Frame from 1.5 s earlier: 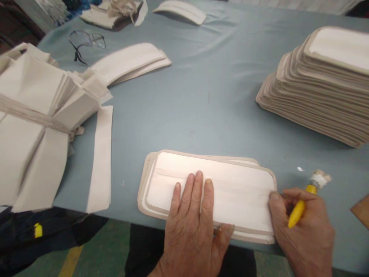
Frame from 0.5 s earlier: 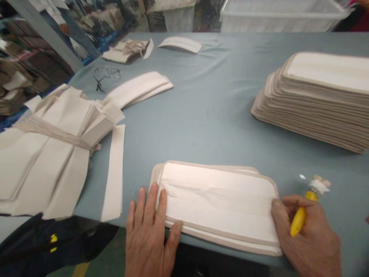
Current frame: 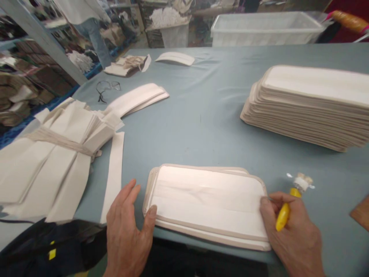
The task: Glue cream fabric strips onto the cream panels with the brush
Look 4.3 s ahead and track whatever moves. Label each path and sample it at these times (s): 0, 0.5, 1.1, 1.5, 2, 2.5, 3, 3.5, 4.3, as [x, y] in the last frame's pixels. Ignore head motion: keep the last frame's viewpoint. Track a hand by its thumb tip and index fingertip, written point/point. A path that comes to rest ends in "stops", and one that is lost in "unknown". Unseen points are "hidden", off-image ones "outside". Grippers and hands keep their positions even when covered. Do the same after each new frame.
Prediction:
yellow-handled brush: [293, 195] [292, 197] [292, 196] [328, 211] [205, 184] [173, 177] [209, 179] [290, 189] [205, 178]
left hand: [151, 205]/[141, 187] [162, 211]/[157, 186] [164, 211]/[159, 184] unknown
right hand: [263, 199]/[271, 200] [263, 200]/[274, 203] [262, 198]/[275, 201] [277, 201]/[286, 203] [191, 191]/[185, 196] [164, 184]/[158, 185] [199, 189]/[193, 187] [266, 198]/[265, 195] [200, 185]/[191, 188]

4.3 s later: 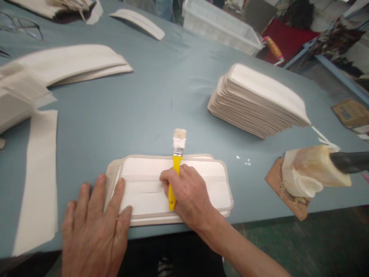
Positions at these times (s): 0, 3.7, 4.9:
yellow-handled brush: [176, 168] [248, 176] [192, 202]
right hand: [171, 176]/[162, 180] [214, 178]/[231, 171] [163, 232]/[179, 204]

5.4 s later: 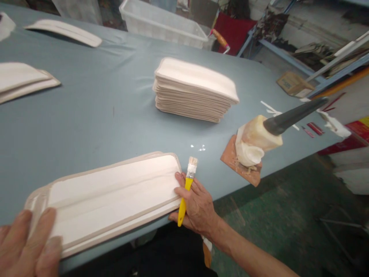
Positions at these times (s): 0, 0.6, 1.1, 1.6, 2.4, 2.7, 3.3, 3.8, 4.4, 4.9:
yellow-handled brush: [187, 189] [186, 188] [80, 230] [165, 189] [175, 183] [177, 182] [176, 182] [177, 181] [177, 180] [195, 181]
right hand: [167, 215]/[175, 192] [159, 214]/[167, 195] outside/[52, 243] [149, 216]/[151, 194] [163, 204]/[162, 189] [162, 205]/[164, 187] [161, 205]/[162, 188] [159, 207]/[162, 187] [159, 207]/[162, 187] [178, 189]/[183, 178]

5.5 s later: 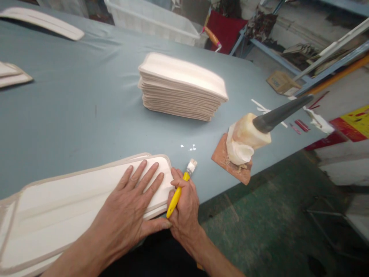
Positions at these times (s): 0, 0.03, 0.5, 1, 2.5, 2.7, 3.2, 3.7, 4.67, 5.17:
yellow-handled brush: [182, 185] [183, 186] [183, 185] hidden [104, 173] [103, 174] [106, 174] [50, 167] [116, 149] [146, 142]
cream panel with glued strip: [98, 209] [98, 209] [98, 209] [98, 209] [98, 209] [98, 209] [98, 209] [98, 209] [107, 199] [95, 204]
left hand: [171, 222]/[164, 179] [172, 223]/[164, 178] [177, 228]/[173, 174] [187, 225]/[174, 171] outside/[14, 228] outside/[24, 228] [17, 213]/[20, 233] [14, 217]/[19, 230] unknown

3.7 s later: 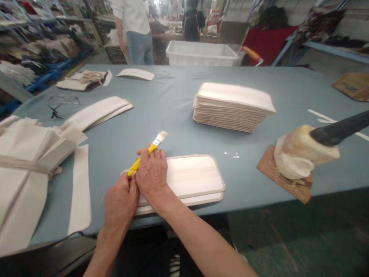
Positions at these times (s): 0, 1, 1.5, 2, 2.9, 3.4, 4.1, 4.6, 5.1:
yellow-handled brush: [148, 152] [177, 147] [197, 144] [202, 144] [203, 146] stops
cream panel with glued strip: [179, 178] [175, 179] [169, 180] [173, 179] stops
right hand: [138, 160]/[138, 153] [170, 154]/[169, 147] [191, 151]/[189, 143] [194, 149]/[192, 143] [195, 150]/[195, 145] stops

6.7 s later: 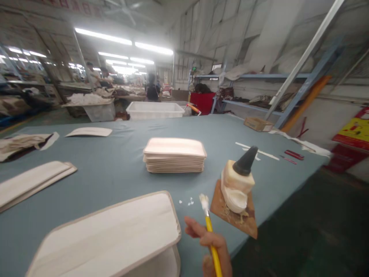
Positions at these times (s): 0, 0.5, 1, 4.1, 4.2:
yellow-handled brush: [210, 233] hidden hidden [171, 243] [159, 249]
cream panel with glued strip: hidden [169, 144] [178, 147] [169, 155] [169, 155]

